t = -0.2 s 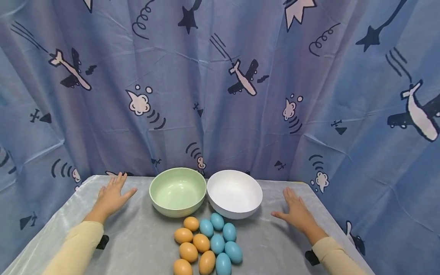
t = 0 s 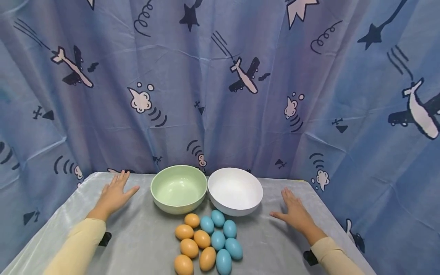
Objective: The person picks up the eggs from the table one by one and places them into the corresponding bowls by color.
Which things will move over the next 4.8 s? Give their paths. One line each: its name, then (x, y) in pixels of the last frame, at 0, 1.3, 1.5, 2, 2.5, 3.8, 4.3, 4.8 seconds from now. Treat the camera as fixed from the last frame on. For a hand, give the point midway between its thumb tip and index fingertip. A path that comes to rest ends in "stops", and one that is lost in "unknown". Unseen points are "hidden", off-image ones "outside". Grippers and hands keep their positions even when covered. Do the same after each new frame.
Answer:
left hand: (143, 179) (150, 182) (151, 182) (155, 183) (160, 185) stops
right hand: (283, 202) (275, 215) (273, 218) (265, 225) (258, 230) (247, 240) (245, 242) (242, 242)

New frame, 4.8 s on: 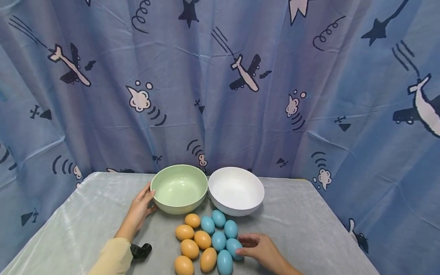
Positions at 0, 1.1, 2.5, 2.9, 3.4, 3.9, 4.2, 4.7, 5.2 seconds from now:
blue egg: (234, 249) (235, 248) (234, 244) (235, 239) (238, 228) (238, 209) (236, 199) (233, 190) (230, 188)
right hand: (243, 243) (240, 245) (241, 239) (242, 234) (244, 223) (245, 204) (242, 195) (240, 186) (236, 184)

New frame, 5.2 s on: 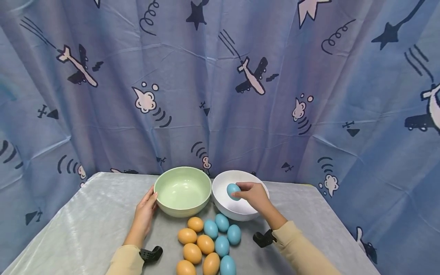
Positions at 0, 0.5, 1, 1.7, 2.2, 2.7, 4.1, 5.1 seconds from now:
blue egg: (234, 192) (232, 192) (231, 192) (232, 196) (231, 198) (228, 201) (233, 202) (233, 202)
right hand: (241, 188) (238, 188) (237, 190) (238, 192) (238, 195) (237, 193) (217, 222) (197, 257)

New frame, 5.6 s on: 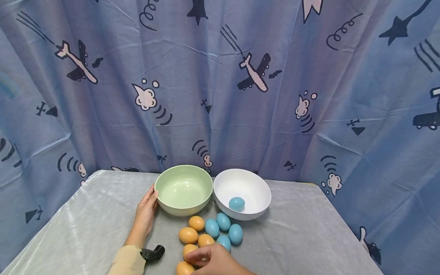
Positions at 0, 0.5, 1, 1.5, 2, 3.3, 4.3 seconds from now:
orange egg: (186, 270) (185, 271) (184, 272) (182, 270) (187, 248) (187, 201) (178, 189)
right hand: (194, 265) (190, 270) (188, 271) (187, 269) (194, 247) (194, 198) (186, 189)

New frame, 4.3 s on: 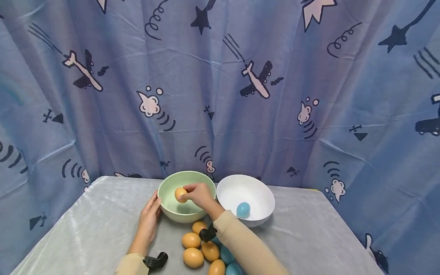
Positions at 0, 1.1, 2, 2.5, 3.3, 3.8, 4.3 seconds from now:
orange egg: (181, 195) (181, 203) (175, 206) (182, 202) stops
right hand: (189, 194) (187, 203) (187, 200) (191, 200) (216, 224) (232, 239) (243, 253)

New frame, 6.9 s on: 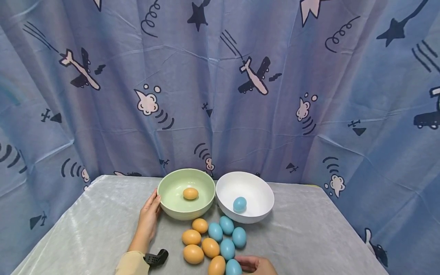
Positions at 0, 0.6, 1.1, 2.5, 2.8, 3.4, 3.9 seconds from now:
blue egg: (234, 270) (235, 261) (234, 252) (235, 212) (237, 205) (233, 197) (230, 193)
right hand: (240, 266) (242, 255) (242, 246) (242, 207) (244, 201) (240, 193) (237, 189)

